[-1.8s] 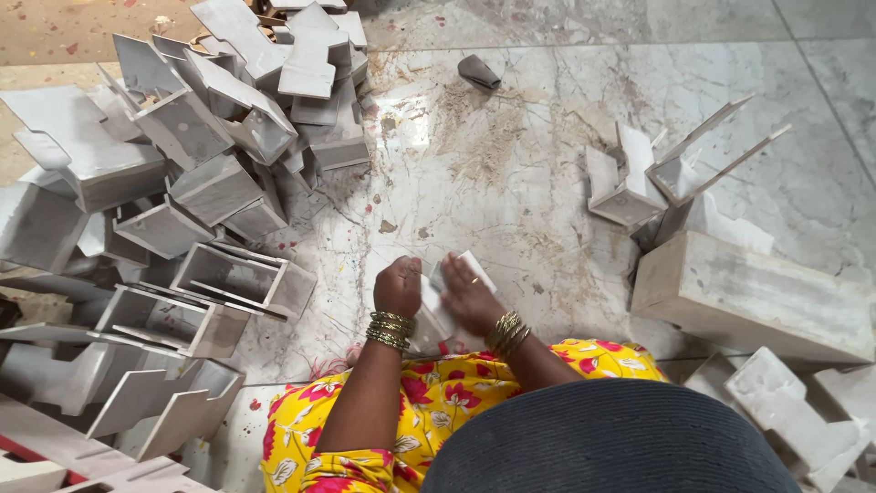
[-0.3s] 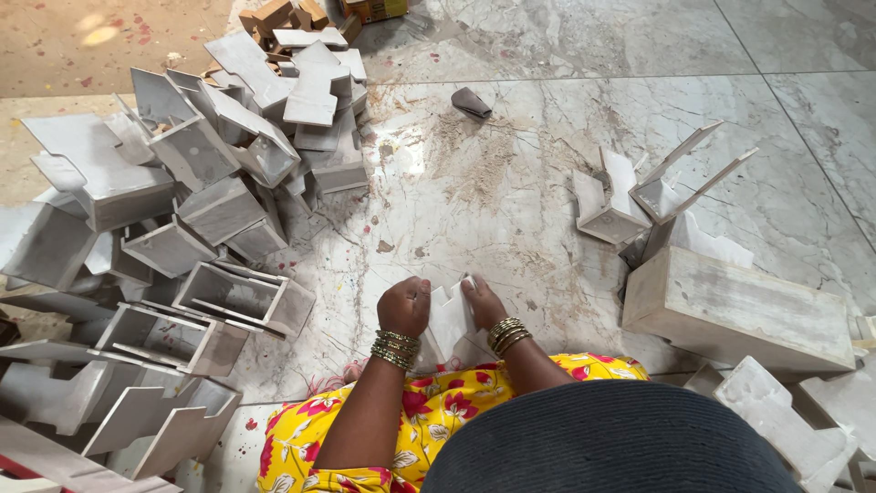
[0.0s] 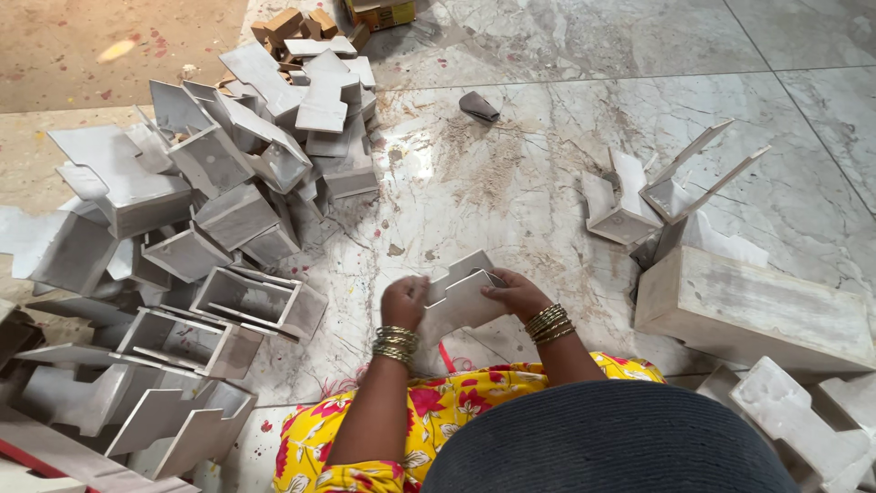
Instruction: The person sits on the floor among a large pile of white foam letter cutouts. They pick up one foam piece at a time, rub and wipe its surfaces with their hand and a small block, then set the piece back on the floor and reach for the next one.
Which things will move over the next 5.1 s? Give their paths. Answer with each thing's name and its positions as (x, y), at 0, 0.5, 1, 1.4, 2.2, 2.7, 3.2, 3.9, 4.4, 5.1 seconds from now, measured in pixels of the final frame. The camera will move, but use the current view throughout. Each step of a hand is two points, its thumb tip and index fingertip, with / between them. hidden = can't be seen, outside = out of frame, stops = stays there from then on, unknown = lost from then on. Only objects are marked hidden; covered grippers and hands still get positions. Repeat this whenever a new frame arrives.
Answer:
white notched foam holder: (460, 294) (469, 305) (473, 303) (477, 310) (473, 303) (475, 305) (473, 306) (429, 301) (429, 278) (435, 280)
dark sanding block: hidden (441, 289) (454, 301) (464, 310) (463, 307) (462, 305) (452, 298) (477, 347) (462, 299) (475, 276)
left hand: (424, 277)/(417, 291) (453, 285)/(444, 285) (446, 295)/(439, 276) (443, 296)/(446, 286) (444, 298)/(443, 291) (444, 300)/(446, 293) (443, 298)/(443, 288) (399, 298)/(396, 281) (402, 283)/(406, 288) (421, 281)/(416, 269)
right hand: (480, 288)/(474, 278) (452, 305)/(440, 288) (444, 348)/(447, 300) (445, 353)/(452, 309) (446, 352)/(443, 292) (446, 352)/(440, 304) (446, 349)/(437, 312) (484, 356)/(458, 344) (476, 320)/(456, 284) (462, 293)/(467, 270)

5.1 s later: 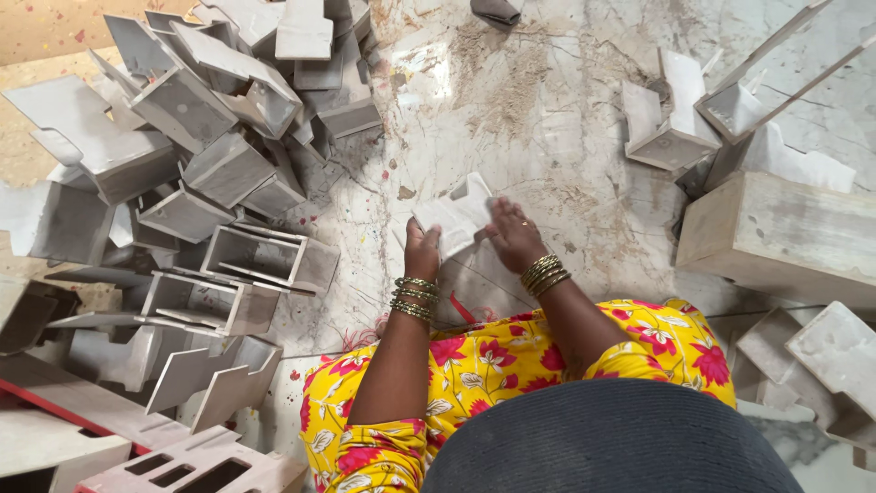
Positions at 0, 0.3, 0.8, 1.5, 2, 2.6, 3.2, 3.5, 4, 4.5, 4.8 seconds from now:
white notched foam holder: (450, 219) (451, 221) (467, 233) (518, 213) (516, 201) (465, 242) (486, 222) (492, 218) (484, 222) (476, 220) (474, 219)
dark sanding block: (493, 212) (448, 242) (501, 190) (486, 233) (505, 221) (530, 206) (520, 203) (515, 201) (506, 198) (529, 201) (490, 221)
left hand: (435, 222)/(429, 208) (393, 219)/(417, 222) (427, 217)/(422, 228) (481, 243)/(470, 226) (498, 238)/(475, 214) (487, 264)/(454, 211) (495, 252)/(460, 204) (491, 256)/(468, 204) (476, 255)/(462, 211) (458, 238)/(449, 203) (459, 232)/(456, 202)
right hand: (479, 232)/(484, 206) (443, 277)/(437, 240) (502, 218)/(509, 189) (498, 271)/(477, 232) (527, 265)/(518, 212) (540, 240)/(527, 199) (473, 263)/(485, 211) (470, 245)/(482, 200) (495, 207)/(510, 179) (527, 218)/(531, 188) (511, 257)/(485, 221)

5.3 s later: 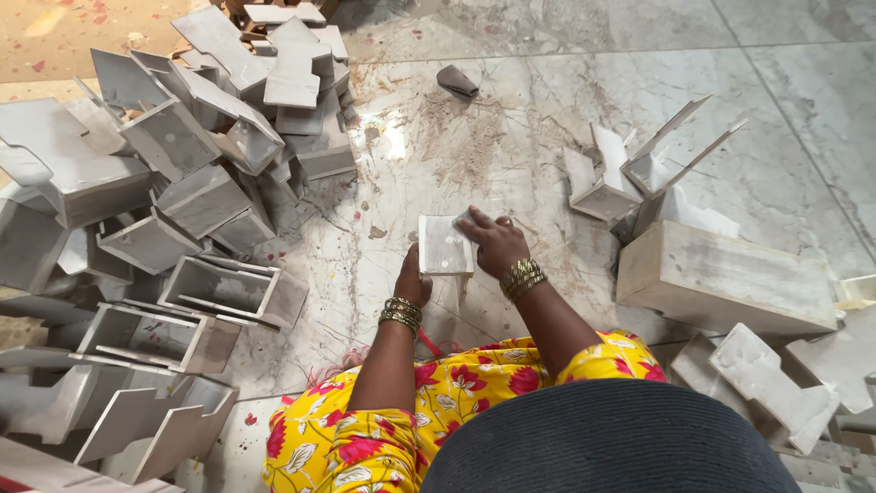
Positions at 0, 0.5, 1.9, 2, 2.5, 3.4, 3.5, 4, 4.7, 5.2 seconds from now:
white notched foam holder: (445, 246) (448, 259) (445, 267) (444, 267) (446, 266) (452, 266) (450, 272) (449, 266) (411, 258) (421, 261)
dark sanding block: (465, 225) (495, 247) (478, 272) (486, 256) (495, 241) (490, 251) (495, 252) (511, 256) (503, 245) (497, 237)
left hand: (423, 272)/(423, 237) (430, 274)/(425, 238) (431, 267)/(432, 249) (430, 267)/(432, 250) (427, 262)/(434, 250) (435, 267)/(439, 252) (429, 260)/(437, 249) (435, 267)/(435, 249) (416, 277)/(415, 290) (415, 262)/(415, 251)
right hand: (486, 246)/(460, 223) (507, 281)/(490, 249) (492, 279)/(461, 273) (500, 277)/(469, 263) (509, 276)/(481, 252) (504, 279)/(479, 252) (510, 280)/(490, 247) (489, 282)/(503, 236) (476, 289)/(466, 247) (491, 287)/(487, 243)

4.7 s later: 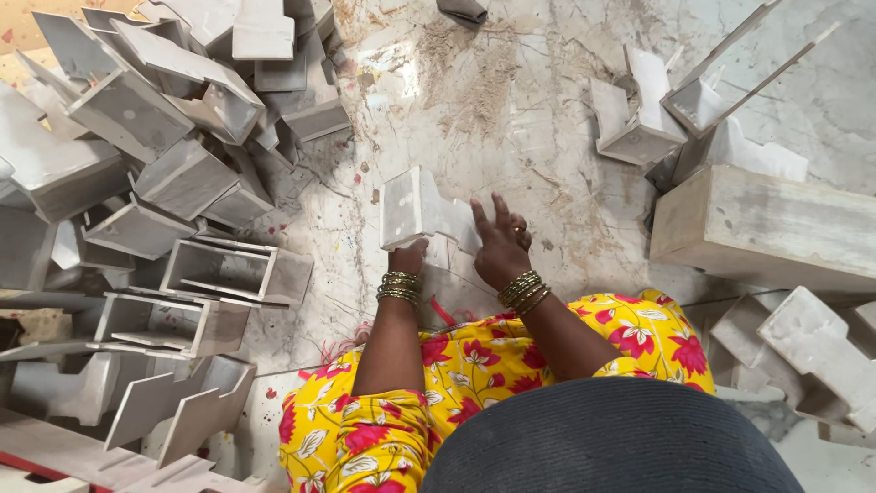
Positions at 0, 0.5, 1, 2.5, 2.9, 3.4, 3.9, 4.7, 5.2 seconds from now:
white notched foam holder: (422, 216) (432, 220) (459, 233) (451, 257) (364, 240) (236, 253) (186, 259) (215, 246) (215, 254)
dark sanding block: (519, 199) (512, 191) hidden (490, 240) (432, 229) (221, 189) (217, 218) (524, 213) (513, 218)
left hand: (428, 236)/(428, 250) (425, 222)/(424, 210) (432, 215)/(443, 205) (453, 253)/(408, 235) (298, 239)/(287, 213) (210, 270)/(222, 245) (217, 245)/(190, 288) (231, 253)/(171, 267) (233, 272)/(180, 285)
right hand: (491, 248)/(477, 203) (506, 246)/(500, 198) (535, 234)/(520, 183) (477, 270)/(480, 232) (416, 261)/(420, 235) (238, 213)/(229, 184) (226, 253)/(216, 225) (514, 242)/(520, 219) (505, 245)/(508, 224)

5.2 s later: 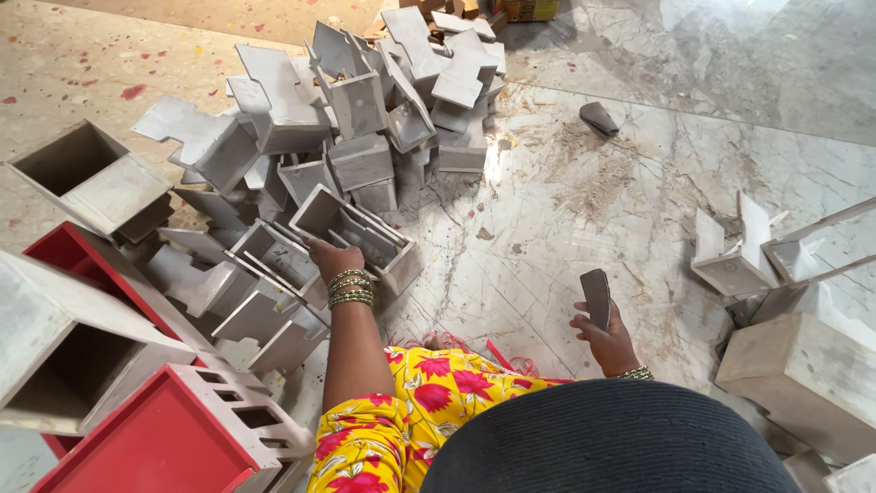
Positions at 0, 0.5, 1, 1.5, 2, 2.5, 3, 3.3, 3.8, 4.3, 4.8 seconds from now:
dark sanding block: (595, 296) (589, 299) (557, 309) (413, 252) (449, 285) (710, 368) outside outside outside (692, 383) (501, 274)
white notched foam holder: outside outside outside outside outside outside outside outside outside (588, 318) (532, 285)
left hand: (346, 246)/(302, 239) (350, 240)/(307, 220) (326, 245)/(282, 226) (325, 245)/(284, 223) (347, 234)/(322, 213) (387, 227)/(360, 203) (579, 338)/(593, 326) (774, 464)/(775, 429) (764, 444)/(766, 444) (541, 297)/(538, 313) (489, 273)/(494, 284)
right hand: (580, 316)/(588, 300) (576, 321)/(582, 304) (547, 326)/(549, 311) (396, 261)/(408, 223) (443, 300)/(449, 272) (681, 385)/(693, 357) outside outside outside (570, 330)/(579, 298) (502, 315)/(499, 279)

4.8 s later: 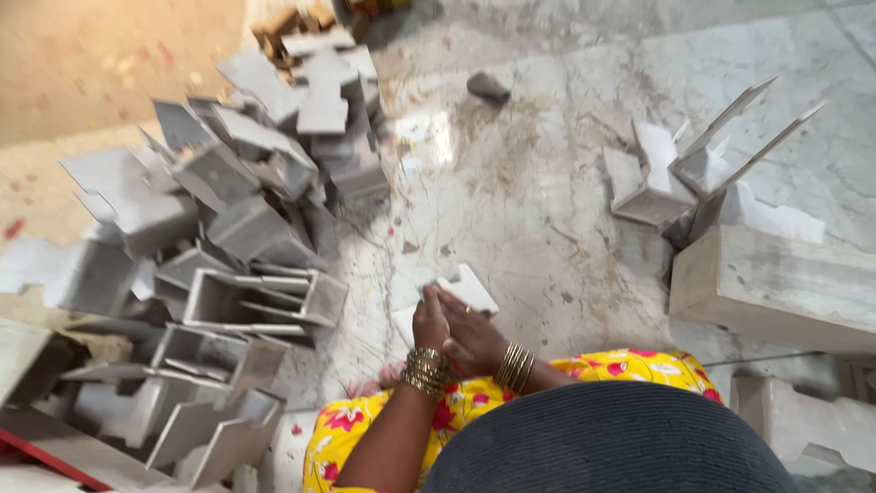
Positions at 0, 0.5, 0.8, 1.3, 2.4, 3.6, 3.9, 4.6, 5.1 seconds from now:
dark sanding block: (430, 290) (433, 293) (447, 291) (467, 287) hidden (493, 293) (469, 291) (471, 287) (471, 306)
white notched foam holder: (454, 297) (442, 304) (437, 304) (438, 308) (475, 282) (450, 293) (455, 299) (461, 305) (453, 303)
left hand: (427, 287)/(441, 292) (420, 287)/(442, 302) (421, 281)/(435, 306) (424, 281)/(438, 295) (446, 279)/(457, 275) (419, 279)/(426, 277) (423, 269)/(427, 279) (435, 277)/(436, 274) (433, 272)/(429, 276)
right hand: (443, 332)/(432, 295) (450, 335)/(441, 294) (462, 300)/(475, 276) (461, 311)/(460, 289) (473, 309)/(493, 261) (487, 291)/(471, 275) (478, 292)/(472, 258) (475, 284)/(478, 247) (473, 302)/(472, 268)

